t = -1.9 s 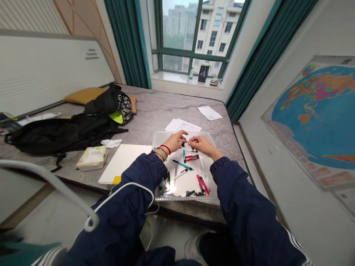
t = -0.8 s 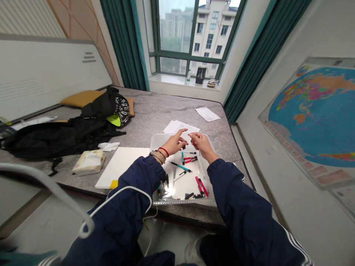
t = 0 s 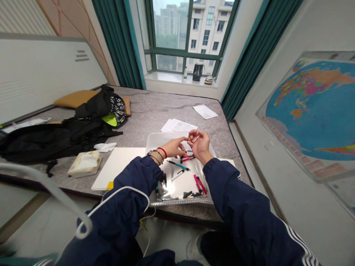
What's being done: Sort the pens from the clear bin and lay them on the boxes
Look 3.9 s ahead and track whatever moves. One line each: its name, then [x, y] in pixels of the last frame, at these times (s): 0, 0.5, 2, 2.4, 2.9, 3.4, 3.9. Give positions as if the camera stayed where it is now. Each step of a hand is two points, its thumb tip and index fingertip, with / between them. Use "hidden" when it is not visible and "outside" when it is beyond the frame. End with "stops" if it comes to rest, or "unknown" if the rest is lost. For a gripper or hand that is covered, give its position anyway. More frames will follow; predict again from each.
thin red pen refill: [196, 140] [195, 140] [181, 136] [182, 135] [182, 137] [182, 140] [184, 142]
left hand: [187, 155]/[190, 141] [188, 154]/[189, 143] [181, 141]/[182, 140] [182, 142]/[182, 139] [181, 143]/[181, 139] [182, 145]/[182, 144] [183, 147]/[183, 146]
right hand: [199, 129]/[192, 133] [198, 131]/[190, 136] [184, 141]/[184, 148] [182, 172]/[180, 168] [179, 170]/[179, 167] [173, 168]/[178, 167] [177, 194]/[176, 194]

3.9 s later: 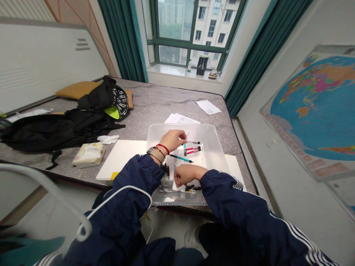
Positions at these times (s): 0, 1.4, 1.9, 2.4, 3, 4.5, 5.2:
thin red pen refill: [187, 136] [187, 136] [187, 137] hidden hidden [187, 132] [186, 129]
black pen grip section: hidden hidden hidden [182, 146] [184, 142] [192, 137] [193, 134]
red pen with black clip: [200, 178] [200, 178] [196, 179] [190, 184] stops
left hand: [186, 141]/[186, 140] [185, 143]/[185, 141] [185, 144]/[184, 143] [186, 144]/[184, 143] [188, 142]/[186, 141] [192, 135]/[189, 134] [192, 132]/[189, 131]

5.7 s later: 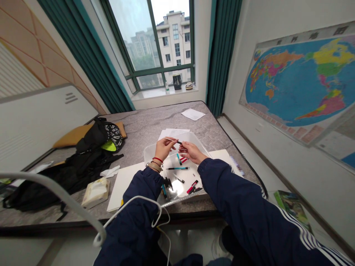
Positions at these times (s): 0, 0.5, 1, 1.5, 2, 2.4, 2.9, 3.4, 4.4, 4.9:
black pen grip section: [180, 143] [180, 144] [179, 143] [179, 143] [180, 143] [179, 143] [178, 144] hidden hidden [174, 148]
left hand: [177, 141]/[175, 140] [178, 141]/[176, 141] [178, 141]/[175, 141] [178, 141]/[176, 141] [178, 141]/[176, 141] [178, 141]/[176, 141] [177, 140]/[176, 142] [180, 144]/[179, 143] [178, 149]/[179, 148] [175, 145]/[175, 144]
right hand: [181, 142]/[181, 146] [183, 139]/[183, 149] [182, 141]/[183, 149] [181, 141]/[182, 147] [182, 140]/[182, 148] [181, 141]/[182, 147] [179, 143]/[179, 149] [176, 148]/[178, 150] [181, 144]/[181, 145] [182, 162]/[183, 163]

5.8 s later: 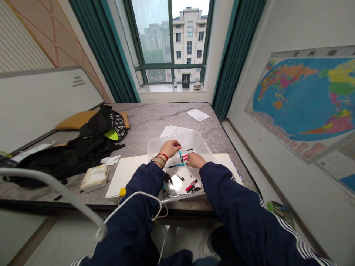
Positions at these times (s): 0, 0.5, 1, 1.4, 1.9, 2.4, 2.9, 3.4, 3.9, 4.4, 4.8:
short teal pen barrel: [181, 156] [181, 156] [180, 156] [176, 161] [174, 161] [175, 150] [184, 136] [187, 134] [179, 140] stops
left hand: [180, 147]/[180, 147] [183, 148]/[182, 148] [181, 147]/[181, 146] [179, 148]/[179, 147] [178, 148]/[178, 147] [173, 143]/[174, 142] [172, 145]/[173, 144] [173, 146]/[175, 145] [175, 146]/[177, 144] stops
right hand: [189, 165]/[188, 161] [185, 181]/[186, 182] [182, 163]/[181, 160] [182, 166]/[182, 164] [178, 161]/[179, 159] [183, 151]/[182, 150] [192, 132]/[191, 132] [194, 131]/[193, 129] [185, 136]/[184, 135] stops

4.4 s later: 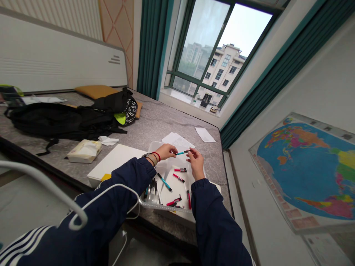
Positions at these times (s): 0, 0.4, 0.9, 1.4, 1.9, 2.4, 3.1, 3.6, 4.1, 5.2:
black pen grip section: hidden [175, 156] [174, 157] [173, 156] [173, 157] hidden hidden [176, 155] [176, 155] [175, 165]
short teal pen barrel: [182, 152] [182, 153] [190, 152] [196, 151] [188, 152] [181, 156] [175, 156] hidden hidden [177, 157]
left hand: [176, 157]/[178, 154] [174, 158]/[178, 156] [173, 159]/[177, 158] [171, 158]/[177, 158] [172, 158]/[176, 157] [172, 152]/[173, 153] [180, 157]/[178, 156] [179, 158]/[178, 157] [179, 160]/[179, 157] [183, 161]/[176, 161]
right hand: [189, 152]/[190, 149] [189, 151]/[190, 150] [198, 150]/[199, 150] [195, 150]/[194, 148] [194, 151]/[194, 149] [184, 155]/[186, 154] [179, 187]/[181, 187] [186, 213]/[185, 202] [185, 210]/[183, 201] [185, 161]/[185, 161]

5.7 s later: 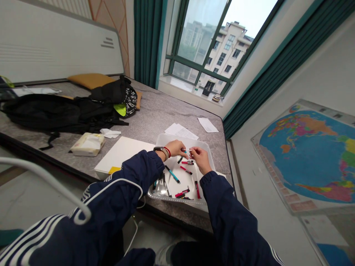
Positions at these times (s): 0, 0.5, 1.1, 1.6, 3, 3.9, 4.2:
right hand: [189, 150]/[189, 151] [187, 151]/[186, 152] [188, 152]/[188, 152] [188, 154]/[186, 152] [192, 202]/[188, 195] [186, 154]/[186, 154] [186, 153]/[185, 153]

